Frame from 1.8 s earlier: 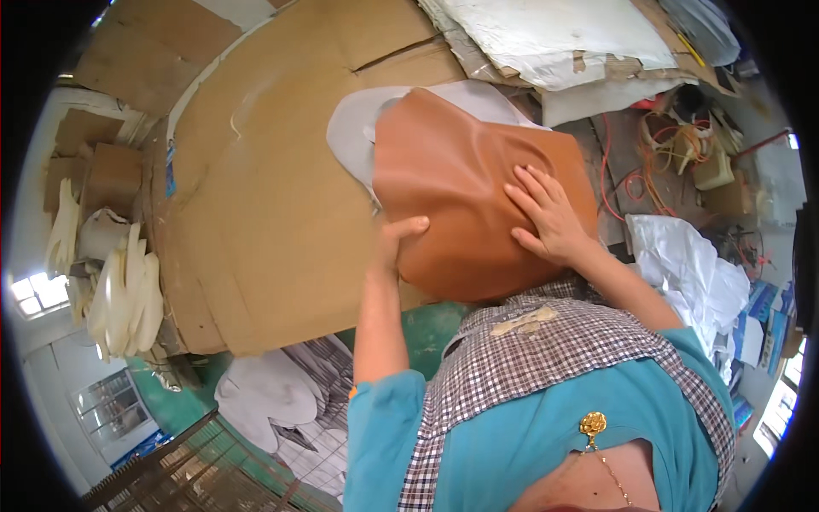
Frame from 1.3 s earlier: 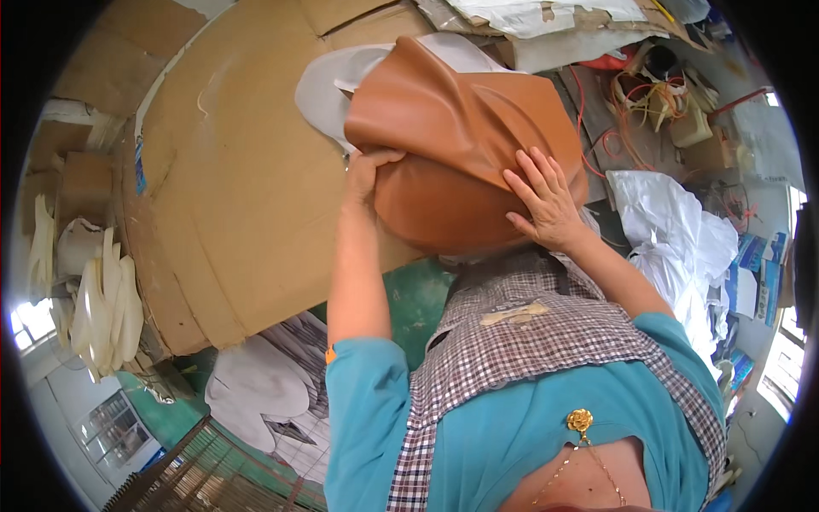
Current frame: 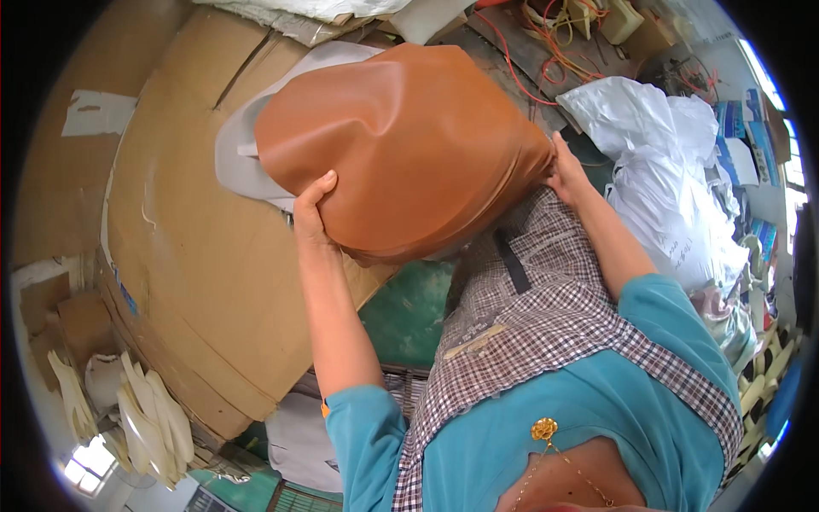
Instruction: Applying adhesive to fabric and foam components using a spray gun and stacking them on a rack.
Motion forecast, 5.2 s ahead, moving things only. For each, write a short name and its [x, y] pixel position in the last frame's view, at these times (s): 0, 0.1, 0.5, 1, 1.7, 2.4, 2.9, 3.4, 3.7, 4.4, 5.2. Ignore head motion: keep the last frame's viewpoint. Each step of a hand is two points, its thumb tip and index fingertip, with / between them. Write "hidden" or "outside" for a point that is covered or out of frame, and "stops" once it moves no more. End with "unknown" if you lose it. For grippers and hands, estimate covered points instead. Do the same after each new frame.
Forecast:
stack of brown leather pieces with white backing: [403, 154] [405, 155] [402, 156] [406, 155] [406, 148] [504, 258] [425, 447] [272, 335] [240, 244] [234, 247] [247, 244]
left hand: [333, 175]/[338, 161] [335, 179]/[339, 163] [334, 154]/[330, 139] [339, 152]/[333, 133] [389, 185]/[366, 159] [425, 402]/[415, 337] outside [214, 397]/[212, 378] [167, 293]/[183, 284] [204, 307]/[204, 312] [237, 285]/[242, 285]
right hand: [555, 135]/[532, 140] [560, 140]/[537, 151] [527, 197]/[504, 217] [518, 204]/[481, 197] [527, 188]/[495, 182] [645, 316]/[625, 231] [554, 495]/[512, 450] [247, 328]/[246, 292] [194, 205]/[196, 198] [254, 276]/[243, 272] [272, 234]/[302, 206]

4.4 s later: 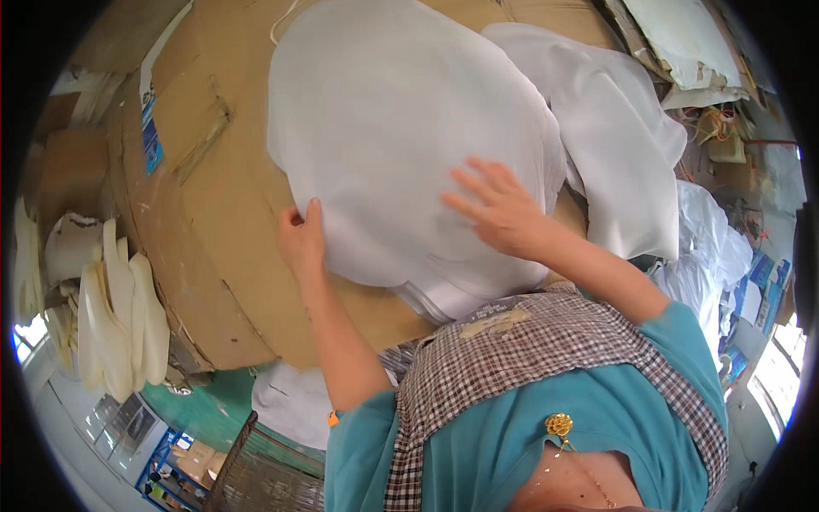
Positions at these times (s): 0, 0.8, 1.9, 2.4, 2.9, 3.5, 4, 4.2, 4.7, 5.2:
stack of brown leather pieces with white backing: [409, 147] [421, 152] [425, 185] [432, 193] stops
stack of white-backed leather pieces: [608, 134] [608, 134] [614, 137] [598, 135] [588, 140] [580, 128] [580, 138] [591, 137] [590, 131] [584, 121]
left hand: [314, 204]/[303, 209] [407, 199]/[394, 199] [427, 281]/[400, 279] [584, 196]/[568, 193] [588, 172]/[559, 185] [560, 152]/[532, 156] [583, 210]/[564, 210] [600, 205]/[576, 194] [562, 182]/[550, 177] [576, 184]/[555, 188]
right hand: [480, 211]/[469, 199] [522, 177]/[542, 164] [574, 198]/[578, 177] [671, 177]/[659, 157] [575, 93]/[553, 57] [525, 24]/[518, 17] [637, 146]/[633, 127] [627, 137]/[632, 122] [665, 107]/[660, 98] [663, 138]/[649, 127]

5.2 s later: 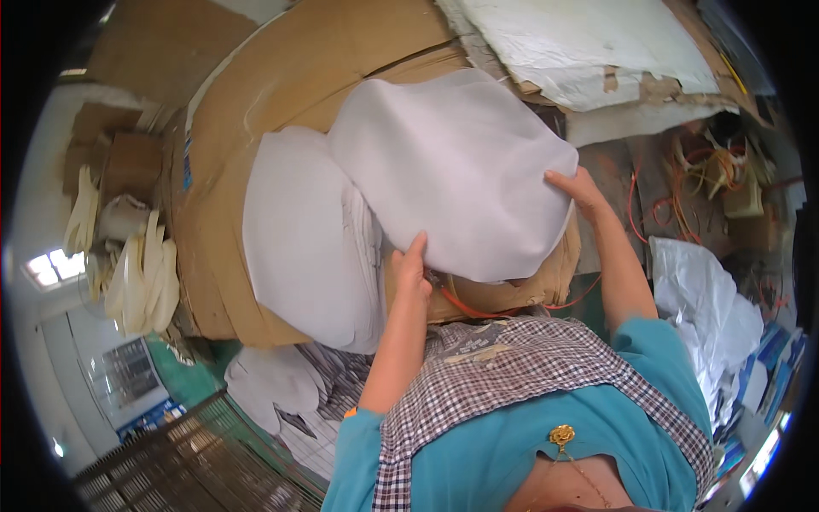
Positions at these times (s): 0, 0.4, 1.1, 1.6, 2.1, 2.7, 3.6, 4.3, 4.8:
stack of white-backed leather pieces: [454, 173] [455, 168] [463, 129] [435, 188] [292, 206] [333, 233] [339, 225] [345, 221] [331, 226]
metal spray gun: [426, 275] [426, 275] [426, 275] [426, 275] [426, 275] [426, 275] [426, 275] [477, 216] [375, 418]
single white-backed leather sheet: hidden hidden hidden hidden hidden hidden hidden [326, 225] [315, 238]
left hand: [420, 232]/[415, 237] [422, 211]/[431, 209] [385, 91]/[397, 81] [258, 173]/[320, 115] [117, 273]/[129, 243] [262, 288]/[274, 273] [267, 253]/[262, 239] [272, 265]/[273, 259] [335, 297]/[309, 274]
right hand: [548, 175]/[548, 167] [540, 153]/[542, 150] [551, 247]/[538, 252] [553, 187]/[492, 170] [392, 172]/[382, 139] [376, 272]/[383, 246] [379, 261]/[391, 247] [501, 248]/[497, 226] [382, 438]/[370, 392]

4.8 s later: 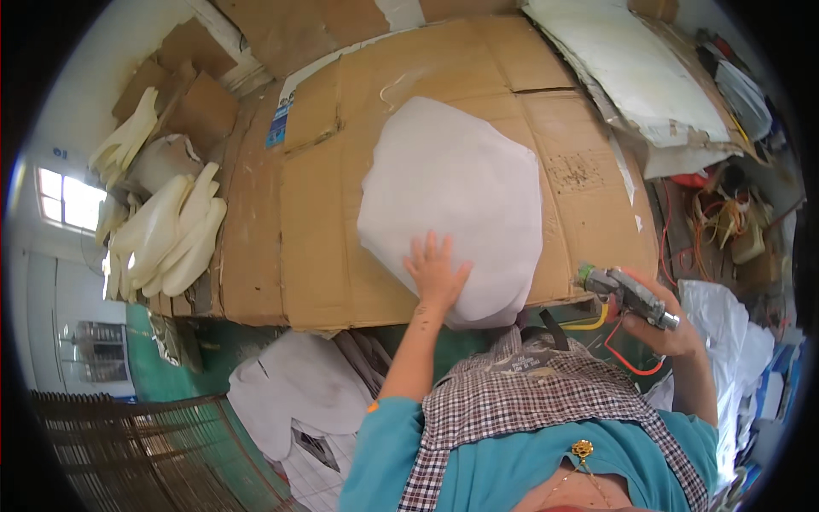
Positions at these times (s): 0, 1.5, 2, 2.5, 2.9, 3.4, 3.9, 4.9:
metal spray gun: [627, 294] [683, 371] [669, 415] [683, 373] [698, 360] [704, 339] [646, 251] [684, 364]
single white-backed leather sheet: [450, 205] [450, 205] [450, 205] [452, 209] [449, 208] [456, 210] [430, 236] [339, 452]
left hand: [467, 267]/[443, 238] [396, 371]/[395, 368] [397, 350]/[394, 346] [450, 292]/[436, 296] [443, 292]/[437, 302] [444, 297]/[440, 303] [429, 301]/[413, 277] [244, 466]/[232, 439]
right hand: [626, 326]/[620, 268] [664, 401]/[679, 349] [660, 435]/[671, 391] [671, 401]/[682, 350] [684, 388]/[697, 337] [695, 367]/[698, 332] [653, 271]/[640, 268] [681, 397]/[686, 345]

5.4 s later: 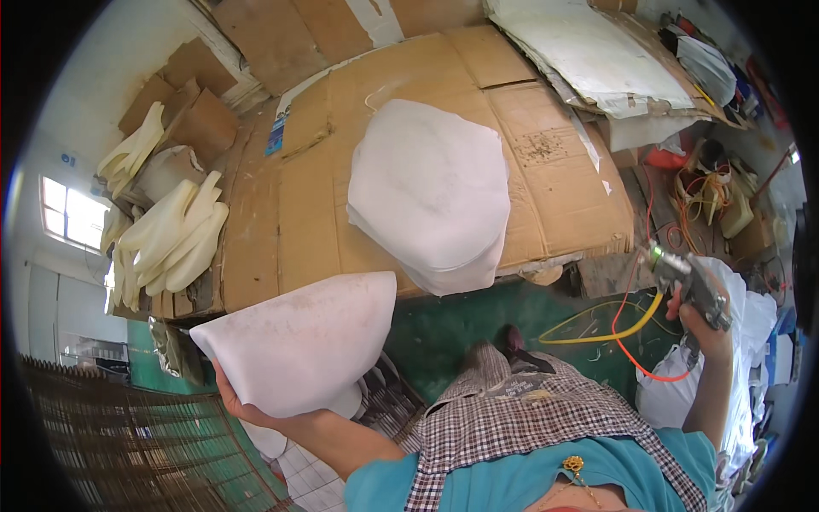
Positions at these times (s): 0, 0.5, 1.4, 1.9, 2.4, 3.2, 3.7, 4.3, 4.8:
metal spray gun: [687, 284] [666, 251] [589, 167] [537, 180] stops
single white-backed leather sheet: [301, 343] [302, 339] [310, 334] [368, 404] [316, 473] [304, 484] stops
single white-backed leather sheet: [430, 186] [430, 186] [430, 186] [430, 186] [430, 186] [417, 193] [416, 191] [425, 256] [323, 458]
left hand: [220, 372]/[228, 335] [223, 363]/[232, 328] [227, 337]/[235, 305] [274, 493]/[270, 474] outside [356, 391]/[354, 386] [444, 285]/[429, 276] [410, 341]/[390, 329] outside/[351, 511]
right hand: [686, 306]/[689, 262] [658, 279]/[652, 262] [583, 171]/[587, 146] [388, 300]/[373, 305] [271, 427]/[261, 423] [427, 256]/[423, 245] [406, 274]/[414, 272] [440, 160]/[445, 161] [295, 380]/[295, 379]

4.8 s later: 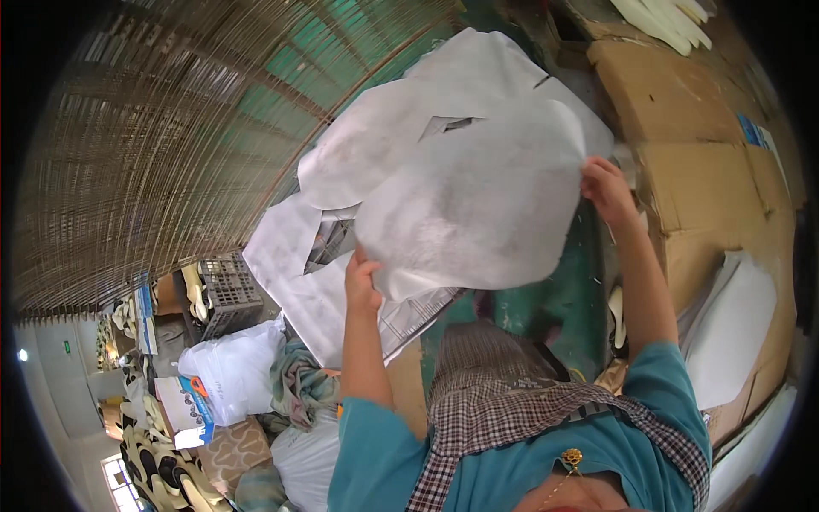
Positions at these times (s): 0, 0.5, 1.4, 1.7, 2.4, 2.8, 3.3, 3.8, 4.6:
metal spray gun: [695, 428] [695, 428] [695, 428] [695, 428] [698, 434] [689, 491] outside outside outside
single white-backed leather sheet: [473, 205] [418, 225] [418, 225] [418, 225] hidden hidden hidden hidden hidden
wire grid rack shelf: hidden hidden [388, 58] [519, 136] stops
left hand: [378, 265]/[371, 236] [326, 288]/[333, 286] [260, 227]/[268, 218] [427, 319]/[431, 318] [680, 290]/[684, 280] [684, 348]/[700, 340] [622, 244]/[622, 242] [565, 264]/[563, 265] [663, 297]/[664, 291]
right hand: [585, 168]/[586, 167] [523, 187]/[522, 189] [665, 282]/[661, 279] [711, 351]/[711, 345] [679, 439]/[688, 438] [669, 491]/[684, 486] [667, 510]/[683, 505] outside outside

